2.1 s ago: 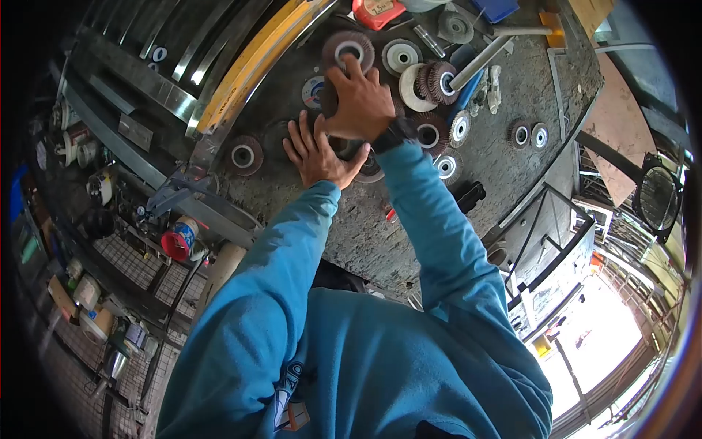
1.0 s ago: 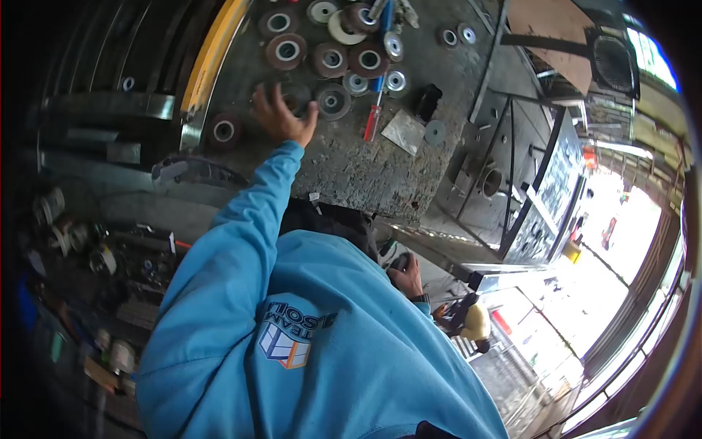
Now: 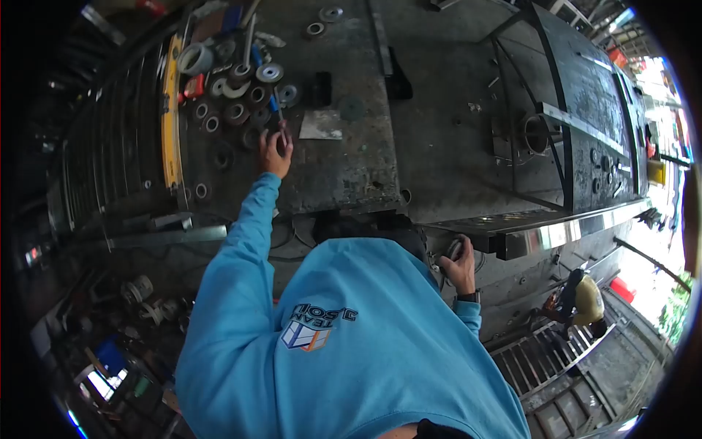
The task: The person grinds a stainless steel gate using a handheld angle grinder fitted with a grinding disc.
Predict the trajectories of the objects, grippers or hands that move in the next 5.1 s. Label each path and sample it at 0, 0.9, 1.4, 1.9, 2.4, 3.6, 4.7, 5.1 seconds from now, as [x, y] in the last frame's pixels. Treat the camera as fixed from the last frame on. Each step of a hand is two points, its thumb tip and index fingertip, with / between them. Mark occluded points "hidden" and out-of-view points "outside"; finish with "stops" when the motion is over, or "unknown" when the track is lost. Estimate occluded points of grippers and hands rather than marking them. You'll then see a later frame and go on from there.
stack of abrasive discs: [454, 250] [534, 275] [573, 209] [575, 133] [566, 109] [584, 119] [583, 185] [517, 252]
dark green abrasive wheel: [280, 143] [465, 162] [510, 135] hidden hidden hidden hidden hidden
grey polishing wheel: hidden [597, 187] [597, 187] [597, 187] [597, 187] [589, 133] hidden hidden
left hand: [289, 146]/[278, 133] [470, 168]/[471, 154] [514, 147]/[508, 140] [579, 144]/[567, 145] [569, 113]/[562, 106] [587, 120]/[581, 116] [576, 182]/[593, 196] [510, 235]/[519, 270]
right hand: [441, 260]/[459, 238] [524, 274]/[541, 266] [567, 203]/[579, 208] [567, 133]/[590, 131] [604, 141]/[610, 141] [586, 133]/[581, 132] [583, 206]/[576, 197] [507, 271]/[514, 265]

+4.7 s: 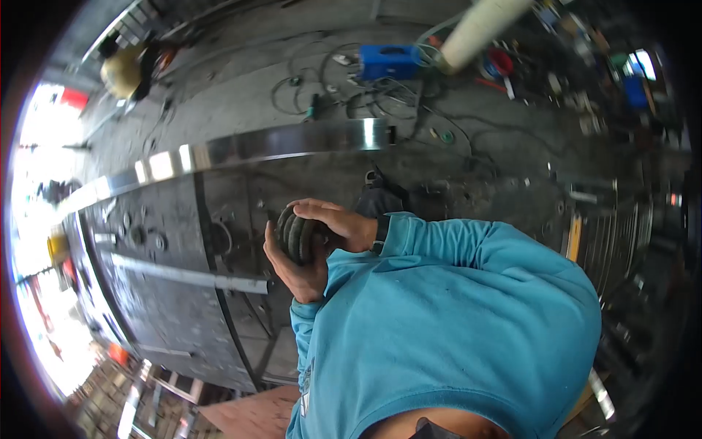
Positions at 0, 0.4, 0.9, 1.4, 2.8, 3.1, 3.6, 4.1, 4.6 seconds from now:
stack of abrasive discs: [298, 234] [435, 151] [437, 114] [353, 106] [485, 41] [422, 17] [400, 36] outside outside
left hand: [315, 236]/[270, 222] [444, 171]/[424, 126] [445, 131]/[429, 90] [352, 102]/[337, 96] [487, 36]/[477, 36] [425, 13]/[416, 14] [401, 35]/[392, 35] outside [393, 55]/[392, 58]
right hand: [298, 205]/[291, 211] [443, 130]/[429, 133] [447, 99]/[431, 97] [450, 122]/[458, 132] [527, 165]/[524, 175] [514, 158]/[508, 164] [501, 73]/[497, 80] outside outside

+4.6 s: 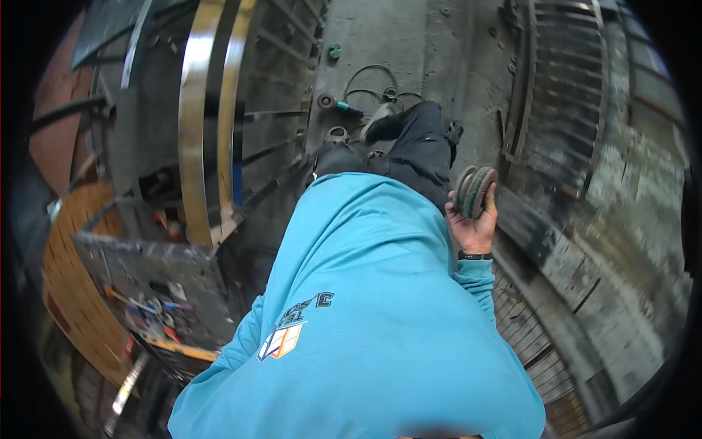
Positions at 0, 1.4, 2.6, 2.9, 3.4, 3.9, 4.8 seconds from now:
stack of abrasive discs: [474, 192] outside hidden hidden hidden hidden hidden
left hand: [288, 263]/[301, 253] [442, 8]/[427, 12] unknown
right hand: [494, 184]/[468, 177] outside unknown

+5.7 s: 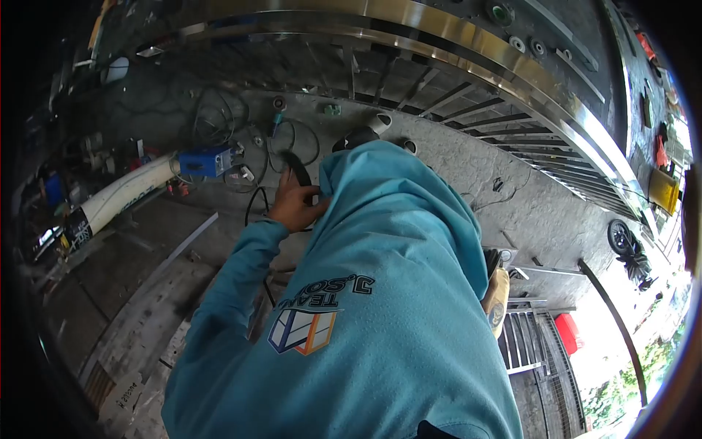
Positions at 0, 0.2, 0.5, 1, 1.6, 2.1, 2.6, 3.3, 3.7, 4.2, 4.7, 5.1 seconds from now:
stack of abrasive discs: [466, 209] [467, 221] [468, 237] [431, 187] [410, 205] [338, 203] [256, 176] [304, 165] [336, 138] [300, 127] hidden hidden
left hand: [326, 198]/[319, 195] [314, 206]/[307, 202] [305, 199]/[302, 198] [339, 153]/[334, 160] [317, 211]/[307, 214] [276, 215]/[267, 215] [234, 200]/[236, 162] [275, 187]/[273, 171] [268, 231]/[266, 231] [264, 238]/[266, 236] [220, 235]/[224, 233] [168, 187]/[168, 183]
right hand: [474, 281]/[463, 274] [472, 280]/[461, 273] [479, 232]/[468, 224] [436, 180]/[430, 184] [415, 195]/[404, 196] [340, 195]/[351, 198] [269, 161]/[254, 161] [301, 162]/[302, 156] [338, 150]/[352, 153] [342, 196]/[358, 203] [223, 180]/[236, 177] [186, 155]/[195, 151]

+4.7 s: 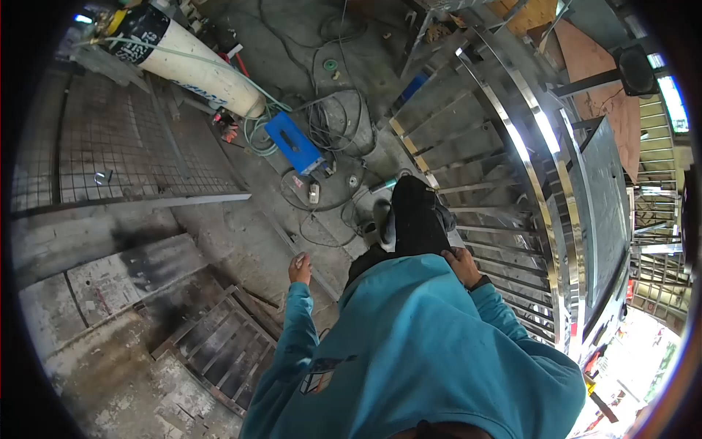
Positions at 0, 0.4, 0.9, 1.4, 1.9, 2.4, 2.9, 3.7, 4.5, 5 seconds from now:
left hand: [306, 254]/[304, 252] [331, 163]/[322, 154] [287, 97]/[283, 101] [277, 74]/[276, 77] outside unknown
right hand: [443, 252]/[446, 256] [413, 181]/[418, 187] [389, 62]/[398, 70] [370, 28]/[377, 33] outside outside outside outside outside outside

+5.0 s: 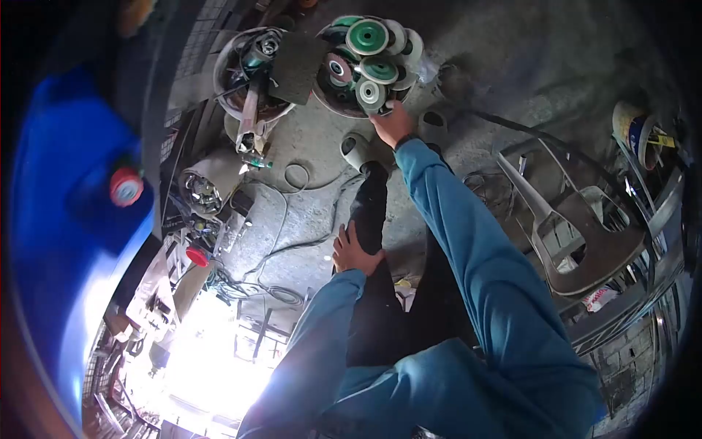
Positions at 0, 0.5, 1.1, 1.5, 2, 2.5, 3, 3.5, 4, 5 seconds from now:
grey disc with metal hub: [371, 94] [376, 91] [354, 87] [342, 85] stops
dark sandpaper sheet: [297, 67] [297, 67] [297, 67] [296, 63] [209, 97] hidden hidden hidden hidden hidden
left hand: [380, 251]/[351, 221] [382, 246]/[356, 216] [385, 250]/[358, 219] [386, 245]/[358, 221] [381, 243]/[355, 223] [382, 245]/[359, 222] [387, 249]/[362, 219] [392, 249]/[368, 219] stops
right hand: [372, 114]/[384, 111] [384, 104]/[386, 102] [328, 86]/[336, 76] [293, 73]/[306, 68] [249, 109]/[260, 89] [279, 92]/[282, 80] [288, 75]/[295, 59] [310, 80]/[323, 44] [327, 87]/[350, 61] [394, 96]/[401, 89]

